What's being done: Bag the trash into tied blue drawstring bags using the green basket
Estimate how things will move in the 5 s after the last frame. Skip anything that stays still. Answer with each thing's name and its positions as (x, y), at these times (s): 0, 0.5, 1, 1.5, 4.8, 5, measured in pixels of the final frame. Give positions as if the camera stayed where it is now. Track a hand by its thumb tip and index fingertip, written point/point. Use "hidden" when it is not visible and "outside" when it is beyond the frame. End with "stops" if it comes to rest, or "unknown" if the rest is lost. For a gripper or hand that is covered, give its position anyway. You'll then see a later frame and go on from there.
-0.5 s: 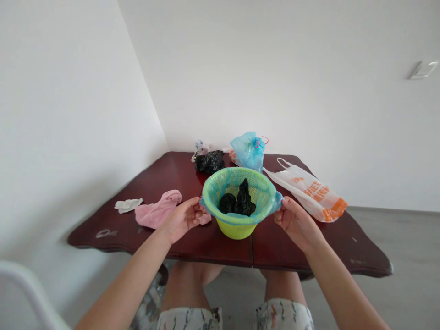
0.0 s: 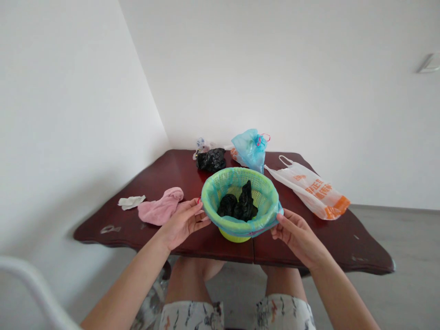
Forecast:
blue drawstring trash bag: (241, 202) (243, 205) (242, 204) (239, 200) (245, 218) (245, 218)
green plastic basket: (239, 212) (239, 212) (239, 212) (239, 212) (241, 224) (241, 223)
left hand: (204, 204)/(202, 203) (206, 204)/(200, 209) (207, 208)/(205, 219) (204, 190)/(194, 202) (242, 177)/(241, 186) unknown
right hand: (277, 214)/(273, 220) (281, 213)/(287, 237) (276, 211)/(289, 239) (273, 208)/(278, 231) (265, 174)/(264, 177) (263, 174)/(263, 178)

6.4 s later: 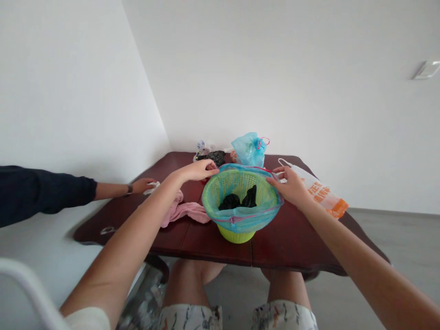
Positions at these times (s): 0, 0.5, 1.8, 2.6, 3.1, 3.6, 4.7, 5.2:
left hand: (222, 173)/(217, 172) (216, 182)/(213, 185) (203, 179)/(203, 179) (197, 181)/(195, 184) (184, 174)/(187, 185) (182, 174)/(181, 185) (190, 183)/(185, 186) (212, 166)/(214, 167)
right hand: (267, 178)/(273, 174) (275, 191)/(280, 197) (288, 194)/(289, 200) (293, 187)/(296, 192) (296, 188)/(298, 193) (294, 188)/(296, 193) (305, 192)/(309, 196) (294, 183)/(288, 195)

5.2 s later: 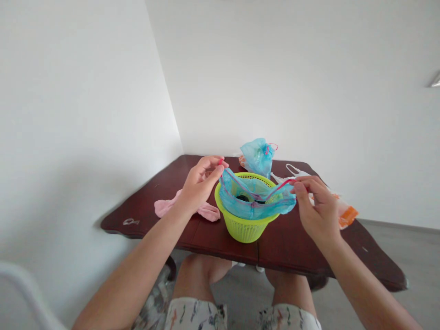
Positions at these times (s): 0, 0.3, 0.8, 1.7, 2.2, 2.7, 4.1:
blue drawstring trash bag: (253, 199) (252, 202) (255, 206) (250, 205) (246, 203) (248, 207) (253, 210)
left hand: (225, 166)/(226, 168) (259, 177)/(266, 167) (269, 204)/(266, 193) (258, 166)/(260, 175) (253, 163)/(260, 177) (248, 183)/(253, 194) (252, 203)/(254, 201)
right hand: (296, 183)/(291, 194) (265, 190)/(265, 198) (259, 180)/(259, 185) (265, 179)/(268, 187) (256, 199)/(256, 203) (258, 204)/(257, 207) (261, 200)/(252, 187)

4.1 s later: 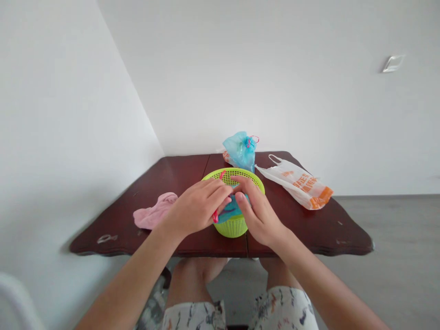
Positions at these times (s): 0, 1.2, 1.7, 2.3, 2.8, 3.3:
blue drawstring trash bag: (231, 207) (231, 196) (229, 195) (212, 202) (215, 197) (217, 200)
left hand: (229, 200)/(233, 197) (205, 190)/(217, 179) (210, 200)/(217, 193) (218, 208)/(209, 184) (217, 191)/(210, 183) (216, 191)/(213, 186)
right hand: (238, 196)/(228, 183) (263, 165)/(267, 183) (239, 189)/(240, 180) (219, 192)/(217, 192) (221, 206)/(213, 179) (231, 200)/(216, 183)

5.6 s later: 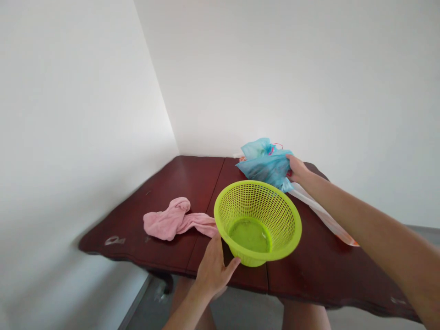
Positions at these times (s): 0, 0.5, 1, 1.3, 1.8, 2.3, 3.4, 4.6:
white and orange plastic bag: (324, 209) (324, 209) (324, 209) (324, 209) (324, 209) (324, 209) (336, 207) (337, 218)

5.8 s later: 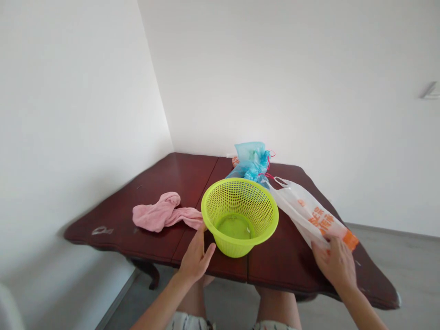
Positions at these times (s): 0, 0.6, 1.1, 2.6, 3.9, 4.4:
white and orange plastic bag: (312, 215) (308, 212) (308, 218) (311, 217) (319, 211) (318, 199)
left hand: (212, 243)/(206, 222) (199, 223)/(202, 210) unknown
right hand: (317, 242)/(323, 239) (301, 223)/(307, 213) (308, 232)/(313, 230) (317, 233)/(323, 238) (322, 232)/(337, 232) (322, 226)/(355, 224)

